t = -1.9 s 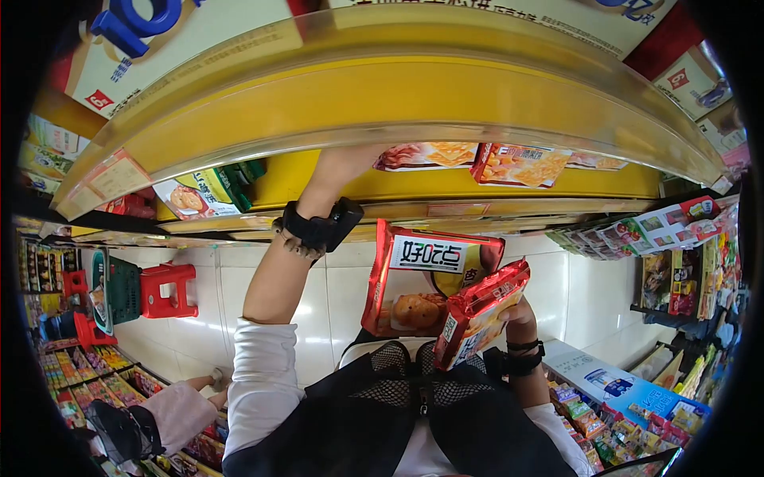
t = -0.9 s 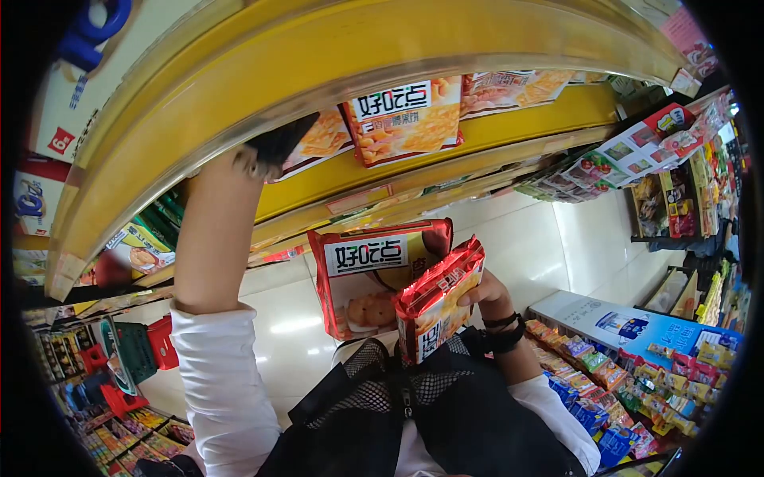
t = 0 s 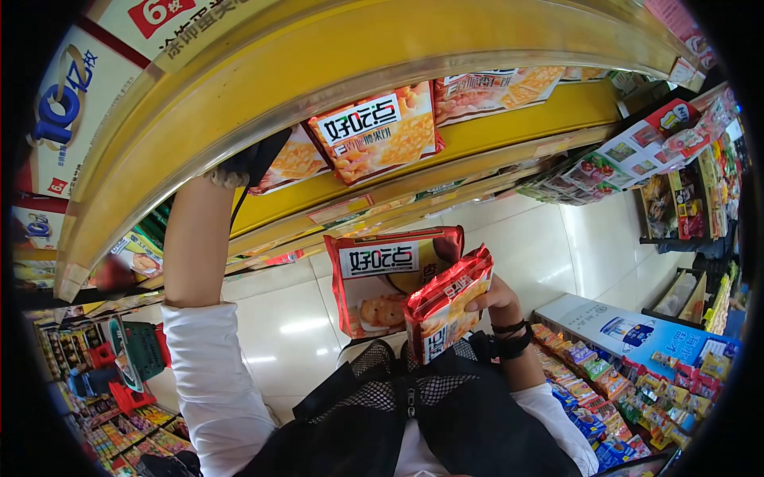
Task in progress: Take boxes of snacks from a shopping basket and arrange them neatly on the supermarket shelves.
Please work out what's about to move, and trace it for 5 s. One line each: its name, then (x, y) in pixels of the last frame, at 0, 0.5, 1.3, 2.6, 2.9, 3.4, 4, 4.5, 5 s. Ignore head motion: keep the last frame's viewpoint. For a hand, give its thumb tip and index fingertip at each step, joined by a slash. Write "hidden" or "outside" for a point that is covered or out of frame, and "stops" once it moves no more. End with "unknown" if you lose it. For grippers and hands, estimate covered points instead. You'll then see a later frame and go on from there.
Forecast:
red and yellow almond cookie pack: (389, 281) (384, 286) (378, 284) (396, 278) (396, 280) (388, 286) (380, 293) (371, 298) (359, 301)
red and orange cashew cracker pack: (449, 305) (442, 309) (434, 307) (447, 304) (446, 305) (440, 310) (432, 314) (422, 318) (414, 321)
red and orange cashew cracker pack: (377, 131) (370, 134) (373, 138) (399, 121) (391, 124) (388, 135) (390, 153) stops
left hand: (341, 105)/(343, 48) (373, 140)/(384, 69) (376, 136)/(392, 63) (469, 99)/(463, 57) (390, 127)/(387, 47) (386, 136)/(382, 59) (278, 227)/(262, 155) (253, 153)/(238, 110) (217, 193)/(204, 165)

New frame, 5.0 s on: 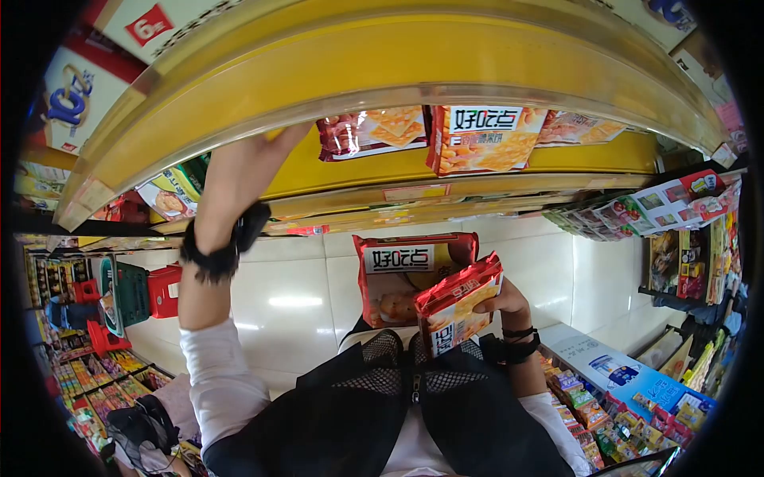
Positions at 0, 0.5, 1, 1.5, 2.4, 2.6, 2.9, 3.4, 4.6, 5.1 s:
red and yellow almond cookie pack: (408, 278) (363, 283) (380, 285) (397, 287) (318, 294) (320, 293) (312, 295) (265, 214) (249, 170) (257, 163)
red and orange cashew cracker pack: (460, 306) (404, 317) (423, 318) (448, 310) (357, 332) (354, 333) (355, 333) (410, 302) (376, 293) (366, 284)
red and yellow almond cookie pack: hidden hidden (296, 116) (279, 104) (279, 104) (279, 104) (279, 104) (279, 104) hidden hidden
left hand: (311, 126)/(302, 93) (321, 123)/(312, 99) (302, 132)/(290, 113) outside (274, 314)/(280, 285) (236, 292)/(253, 263) (274, 304)/(277, 254) (217, 225)/(214, 176) (223, 177)/(216, 134) (228, 134)/(225, 109)
right hand: (473, 314)/(460, 273) (422, 324)/(412, 280) (438, 325)/(427, 283) (461, 338)/(437, 306) (372, 341)/(359, 295) (371, 343)/(356, 297) (370, 341)/(359, 289) (429, 314)/(413, 270) (391, 298)/(382, 257) (384, 293)/(377, 251)

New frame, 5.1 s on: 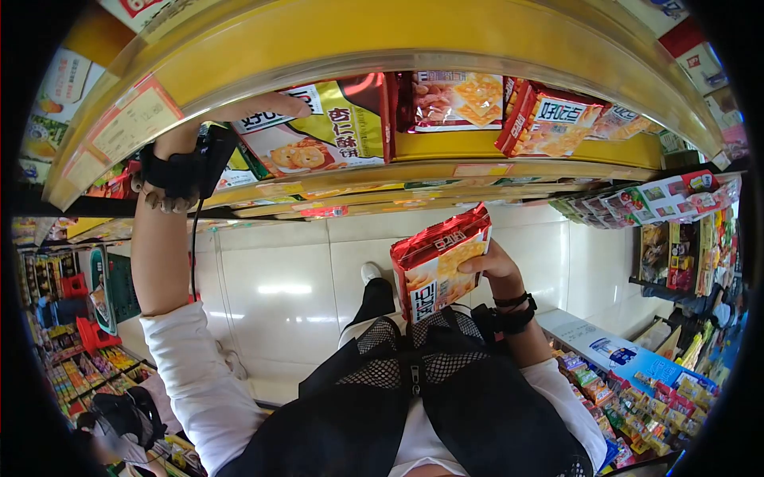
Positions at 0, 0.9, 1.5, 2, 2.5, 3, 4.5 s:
red and orange cashew cracker pack: (441, 262) (432, 255) (425, 220) (372, 242) (377, 257) (466, 258) (504, 223)
left hand: (303, 83)/(292, 57) (317, 83)/(309, 46) (365, 275)/(366, 229) (307, 234)/(322, 219) (312, 238)/(330, 227) (411, 245)/(415, 235) (467, 217)/(463, 201)
right hand: (463, 269)/(448, 228) (453, 260)/(439, 216) (448, 232)/(445, 201) (403, 274)/(406, 234) (401, 293)/(402, 265) (488, 289)/(482, 256) (521, 255)/(509, 231)

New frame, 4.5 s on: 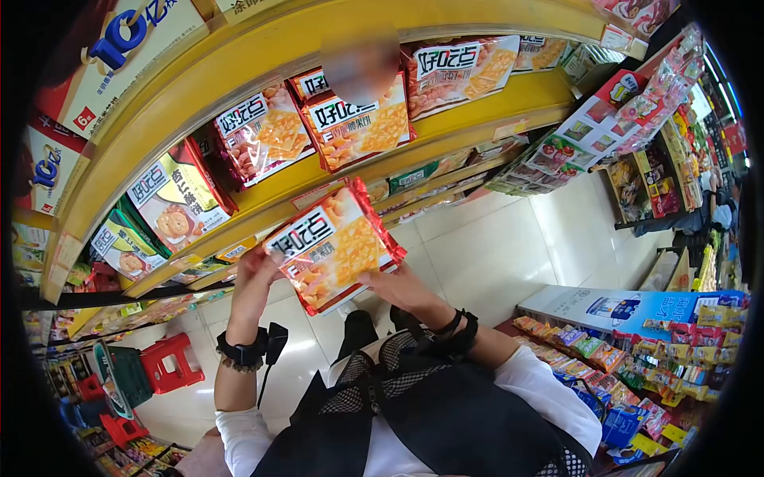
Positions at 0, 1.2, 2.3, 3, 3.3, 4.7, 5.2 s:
red and orange cashew cracker pack: (333, 247) (356, 113) (364, 123) (362, 121) (366, 120) (360, 130) (360, 130)
maroon cracker pack: (263, 135) (263, 135) (263, 135) (263, 135) (263, 135) (263, 154) (269, 166)
left hand: (282, 255)/(287, 240) (349, 148)/(309, 128) (352, 154)/(314, 137) (348, 156)/(312, 146) (351, 154)/(316, 137) (238, 160)/(229, 119) (257, 162)/(257, 119)
right hand: (361, 272)/(352, 251) (406, 145)/(404, 125) (403, 141)/(411, 121) (406, 140)/(418, 115) (414, 143)/(425, 113) (393, 250)/(388, 243) (386, 260)/(383, 255)

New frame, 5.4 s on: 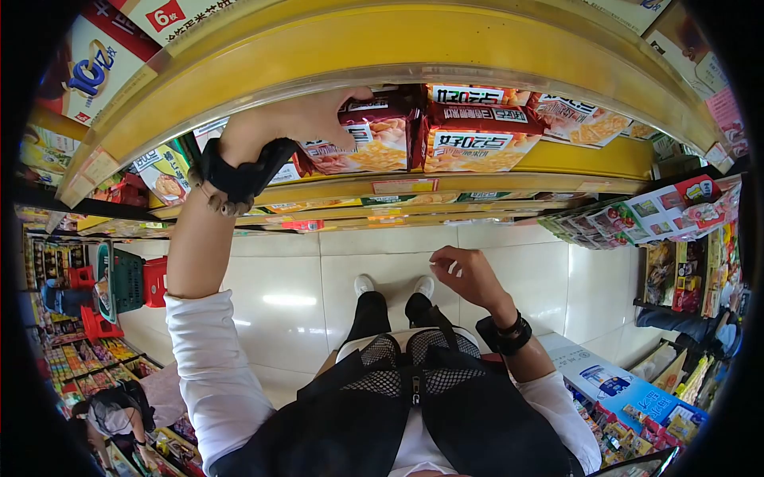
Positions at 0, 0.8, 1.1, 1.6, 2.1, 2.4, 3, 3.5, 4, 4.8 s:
left hand: (351, 141)/(363, 91) (350, 151)/(353, 104) (355, 152)/(360, 93) (345, 141)/(362, 82) (352, 170)/(358, 124) (357, 161)/(364, 105) (349, 152)/(354, 97) (356, 127)/(364, 71) (344, 115)/(345, 80) (356, 106)/(356, 81)
right hand: (438, 268)/(437, 262) (434, 275)/(432, 268) (433, 276)/(431, 269) (430, 279)/(431, 273) stops

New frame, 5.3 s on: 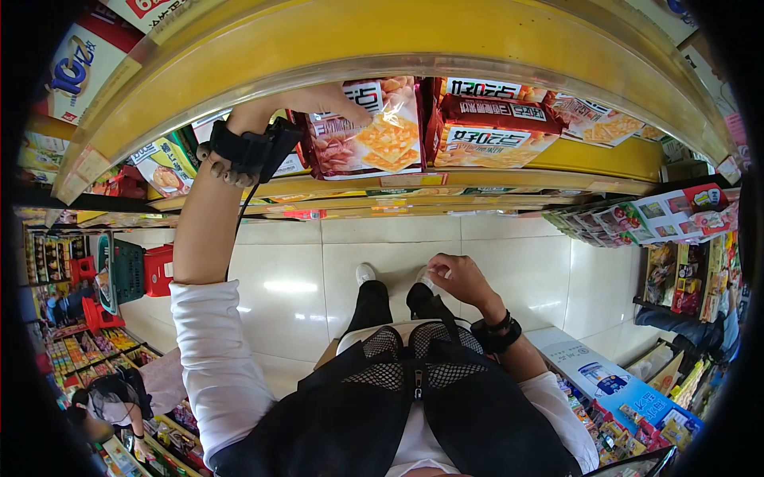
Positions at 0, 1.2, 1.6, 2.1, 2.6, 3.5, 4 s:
red and yellow almond cookie pack: (220, 131) (220, 131) (220, 131) (220, 131) (220, 131) (234, 158) (232, 153)
maroon cracker pack: (364, 128) (385, 136) (386, 138) (383, 137) (383, 133) (373, 144) (373, 144)
left hand: (366, 110)/(362, 77) (361, 149)/(370, 103) (365, 147)/(377, 101) (360, 154)/(365, 101) (363, 157)/(370, 99) (221, 128)/(212, 101) (213, 138)/(204, 110)
right hand: (432, 274)/(434, 269) (426, 216)/(423, 175) (423, 214)/(422, 171) (424, 228)/(421, 213) (424, 240)/(421, 232) (349, 280)/(344, 272) (341, 236)/(329, 215)

